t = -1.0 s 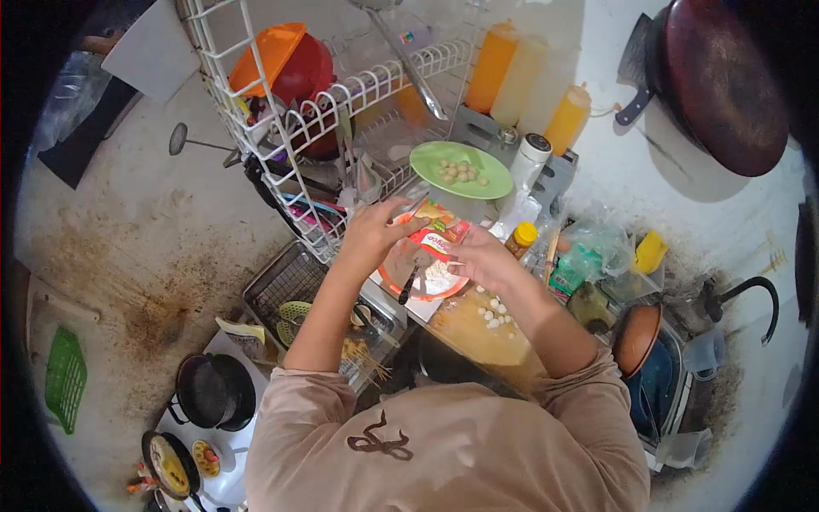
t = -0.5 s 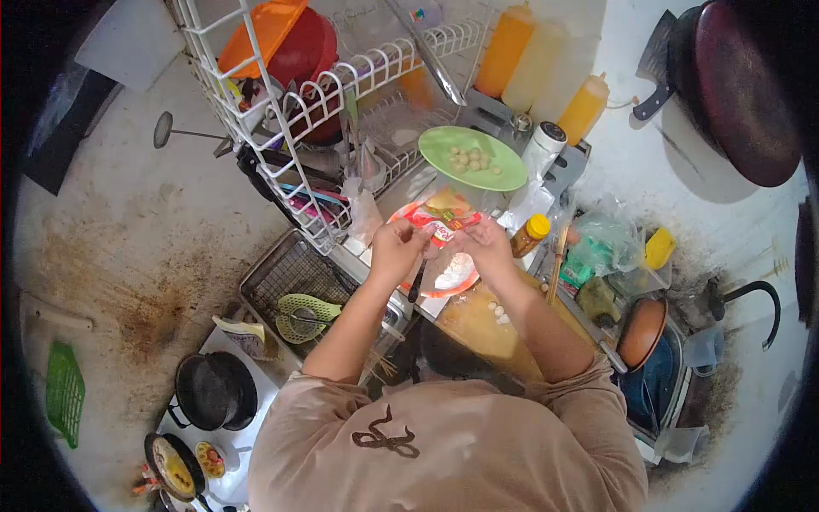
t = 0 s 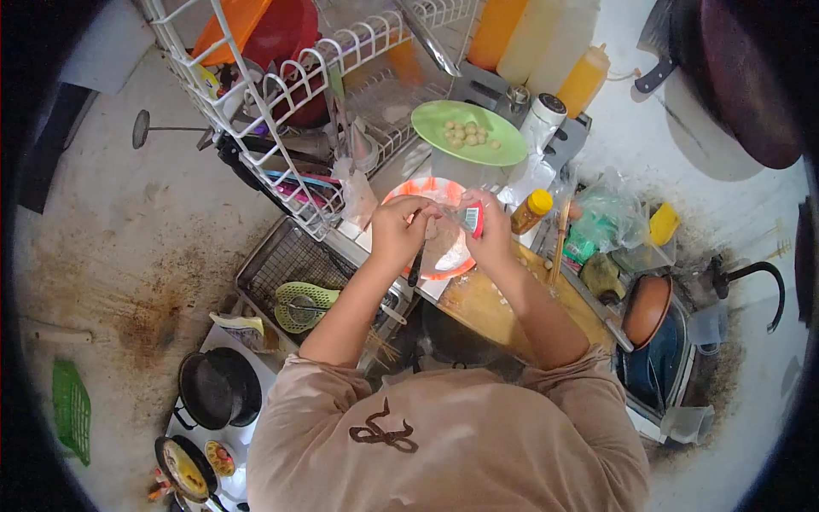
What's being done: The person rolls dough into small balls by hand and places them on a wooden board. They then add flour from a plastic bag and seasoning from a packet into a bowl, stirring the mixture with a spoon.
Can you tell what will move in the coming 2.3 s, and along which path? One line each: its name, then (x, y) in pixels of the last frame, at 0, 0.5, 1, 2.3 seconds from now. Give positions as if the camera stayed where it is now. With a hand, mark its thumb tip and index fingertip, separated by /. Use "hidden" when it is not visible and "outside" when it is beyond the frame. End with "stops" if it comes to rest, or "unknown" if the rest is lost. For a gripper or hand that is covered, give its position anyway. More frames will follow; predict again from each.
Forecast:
left hand: (431, 209)/(432, 206) (437, 212)/(436, 208) (438, 212)/(434, 208) (439, 226)/(434, 220)
right hand: (465, 221)/(468, 194) (459, 227)/(463, 204) (470, 219)/(473, 205) (461, 227)/(466, 219)

